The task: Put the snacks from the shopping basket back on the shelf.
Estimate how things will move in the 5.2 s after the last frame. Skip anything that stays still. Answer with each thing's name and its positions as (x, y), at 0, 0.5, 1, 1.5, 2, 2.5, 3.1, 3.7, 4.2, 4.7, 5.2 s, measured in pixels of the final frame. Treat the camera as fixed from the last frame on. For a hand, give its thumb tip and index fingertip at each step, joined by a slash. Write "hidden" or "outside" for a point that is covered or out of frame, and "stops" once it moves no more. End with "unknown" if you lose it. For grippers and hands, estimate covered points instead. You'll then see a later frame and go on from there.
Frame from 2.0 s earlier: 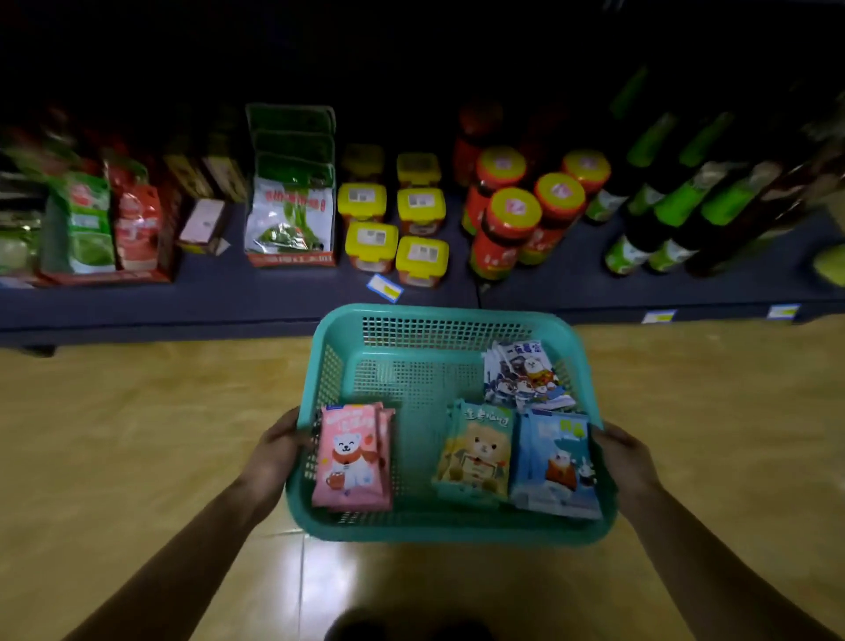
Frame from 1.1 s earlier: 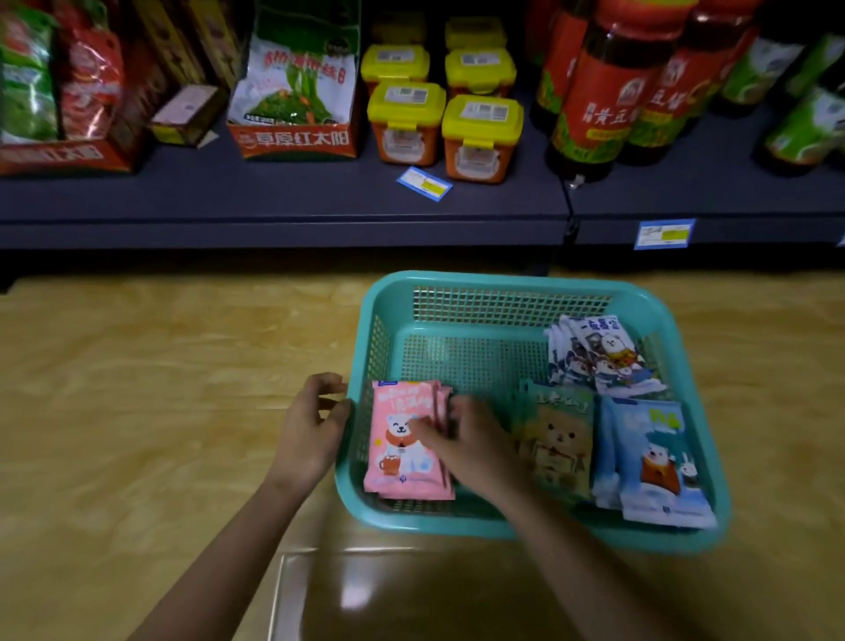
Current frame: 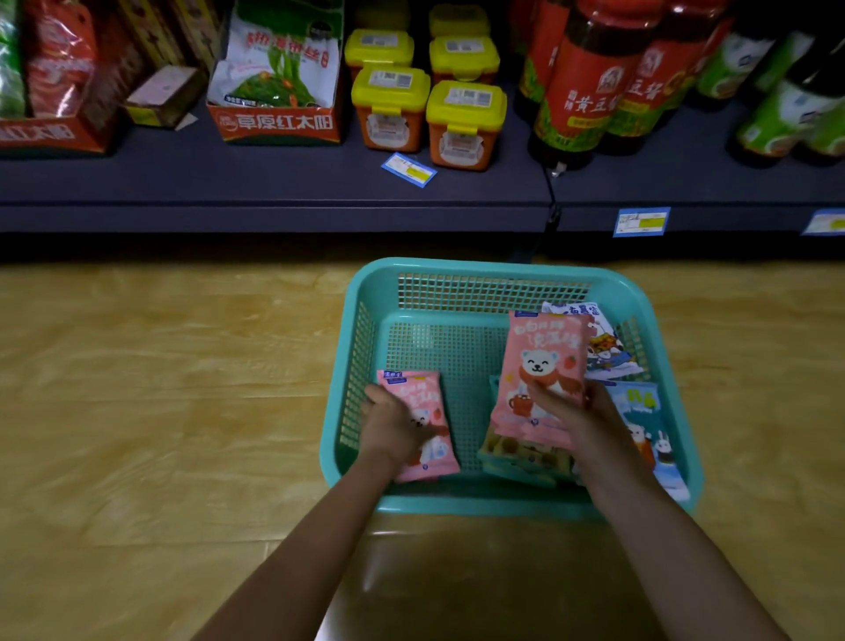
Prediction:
stack of pink bear packets: (541, 375) (519, 277) hidden hidden hidden hidden hidden hidden hidden hidden hidden
stack of pink bear packets: (417, 424) (390, 357) hidden hidden hidden hidden hidden hidden hidden hidden hidden
left hand: (446, 429)/(388, 396) (418, 334)/(394, 310) unknown
right hand: (521, 379)/(542, 367) (501, 305)/(519, 291) unknown

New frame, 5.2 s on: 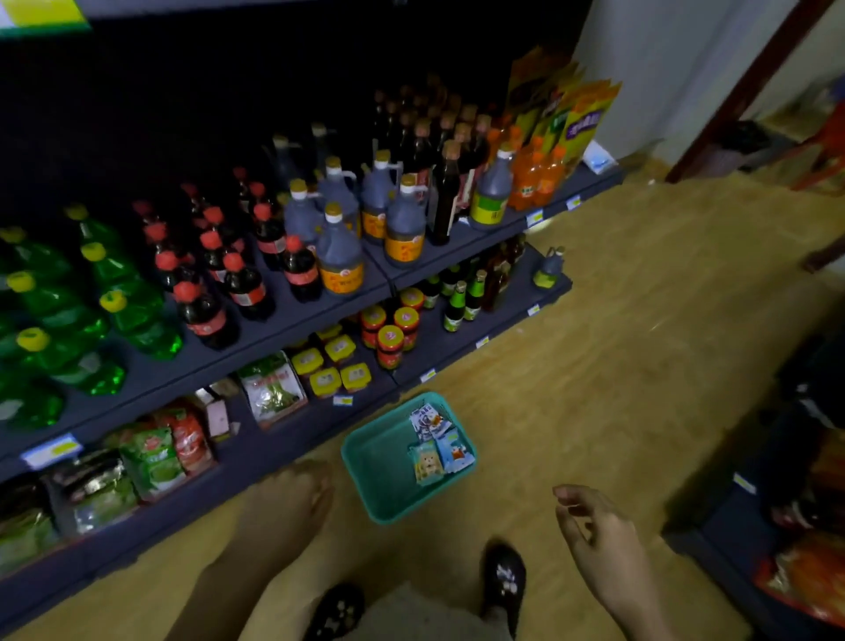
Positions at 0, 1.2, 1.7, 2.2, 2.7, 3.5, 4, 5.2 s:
stack of green-yellow packets: (426, 463) (426, 463) (426, 463) (419, 468) (449, 441) (432, 424) (430, 342) outside
stack of green-yellow packets: hidden hidden hidden hidden (424, 463) (386, 449) (330, 399) outside
left hand: (332, 482)/(322, 498) (395, 475)/(394, 474) (398, 469)/(400, 468) (402, 471)/(405, 469) (436, 460)/(418, 462) (398, 444)/(388, 435) (353, 386)/(336, 377) outside
right hand: (557, 510)/(549, 494) (434, 450)/(434, 442) (414, 459)/(426, 430) (409, 470)/(418, 458) (442, 436)/(441, 433) (427, 424)/(424, 419) (419, 346)/(410, 332) outside

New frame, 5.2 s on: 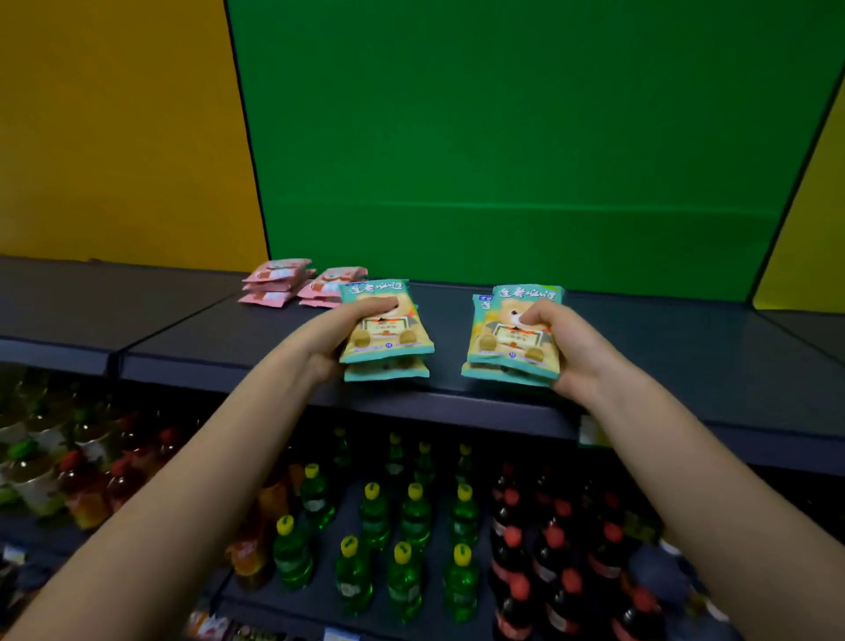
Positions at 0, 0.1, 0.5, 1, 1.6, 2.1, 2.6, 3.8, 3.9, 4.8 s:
stack of green-yellow packets: (515, 334) (498, 317) (461, 295) stops
stack of green-yellow packets: (384, 328) (384, 309) (390, 285) stops
left hand: (399, 307)/(403, 322) (397, 291)/(399, 302) (405, 276)/(399, 282) (398, 271)/(381, 267) (371, 349)/(373, 349) outside outside outside outside outside
right hand: (517, 323)/(503, 318) (500, 306)/(489, 302) (458, 286)/(459, 289) (462, 285)/(486, 288) (578, 374)/(579, 363) outside outside outside outside outside

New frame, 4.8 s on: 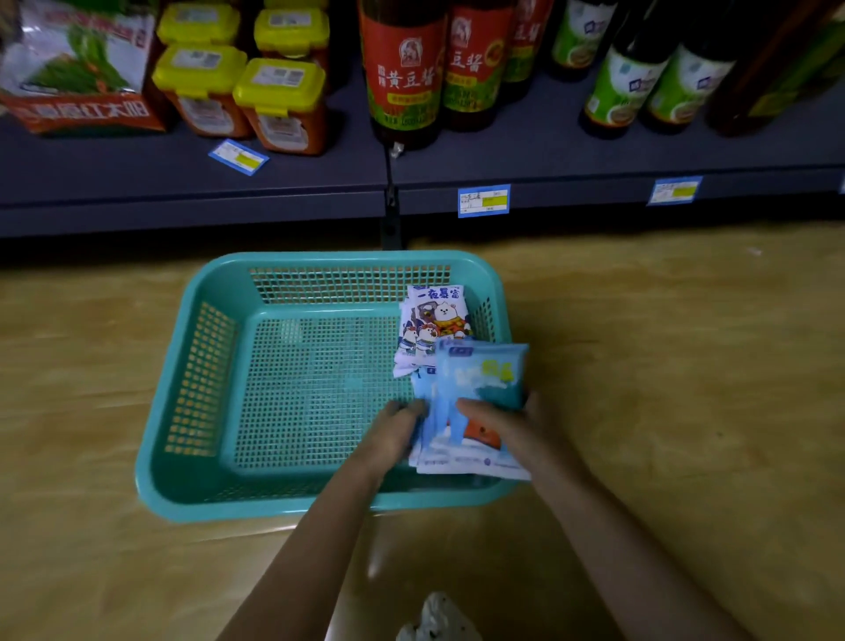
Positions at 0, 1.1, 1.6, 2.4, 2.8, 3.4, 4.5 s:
stack of light blue packets: (478, 407) (556, 378) hidden hidden hidden hidden hidden
left hand: (434, 404)/(425, 424) (452, 422)/(444, 410) unknown
right hand: (453, 405)/(467, 393) (537, 359)/(540, 348) unknown

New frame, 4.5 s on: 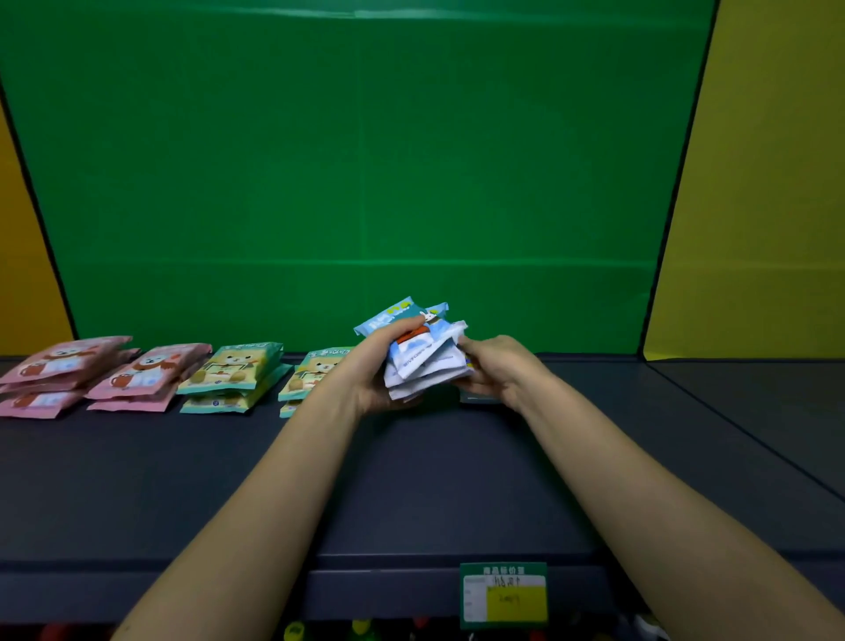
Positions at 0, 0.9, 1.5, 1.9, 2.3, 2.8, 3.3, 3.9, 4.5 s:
stack of light blue packets: (415, 348) (428, 367) (425, 377) (415, 376) stops
white-purple cartoon packet: (442, 374) (585, 366) (578, 382) (600, 395) stops
left hand: (432, 324)/(439, 341) (453, 358)/(448, 373) (421, 345)/(396, 347) (377, 449)/(379, 450) outside outside outside outside outside
right hand: (451, 342)/(453, 354) (603, 350)/(597, 374) (596, 365)/(608, 364) (685, 448)/(650, 436) outside outside outside outside outside

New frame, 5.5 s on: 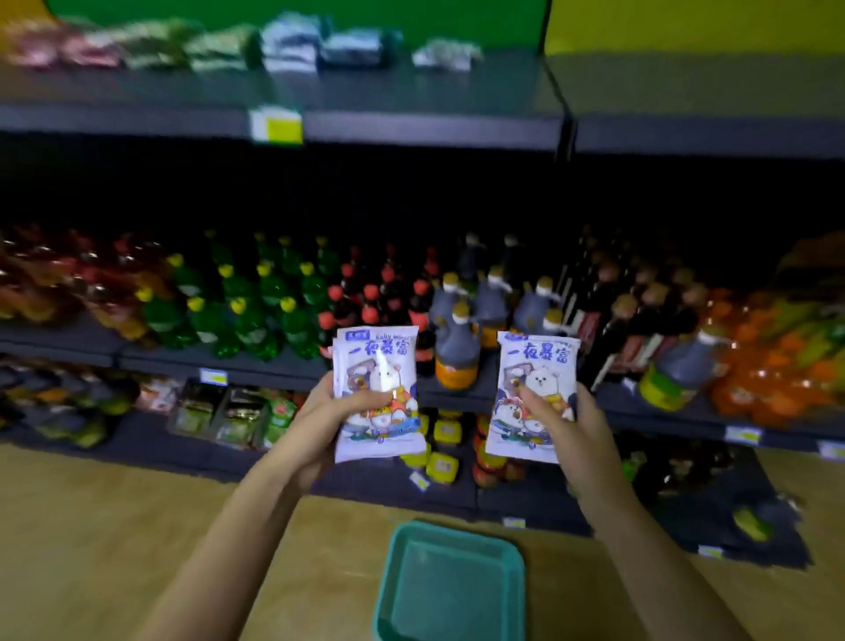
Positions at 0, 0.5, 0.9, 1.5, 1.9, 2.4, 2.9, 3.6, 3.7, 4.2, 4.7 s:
white-purple cartoon packet: (532, 395) (5, 101) outside outside outside outside stops
stack of white-purple cartoon packets: (378, 393) (51, 170) outside outside outside outside outside outside outside outside outside
white-purple cartoon packet: hidden hidden hidden hidden hidden outside (523, 43) (498, 35) (498, 33) (498, 29) (514, 65)
white-purple cartoon packet: hidden hidden hidden hidden hidden hidden hidden hidden hidden (451, 12) (427, 64)
left hand: (398, 410)/(392, 372) (153, 196)/(171, 195) outside/(130, 12) outside outside outside (442, 7)/(440, 20) (456, 11)/(440, 31) (457, 11)/(434, 33) (463, 11)/(439, 18) (431, 51)/(410, 59)
right hand: (520, 393)/(525, 376) (361, 198)/(378, 195) (341, 82)/(368, 94) (505, 7)/(518, 15) (514, 32)/(515, 40) outside/(477, 17) (536, 28)/(550, 39) (495, 30)/(520, 38) (495, 31)/(523, 36) (505, 25)/(521, 29) (517, 55)/(528, 64)

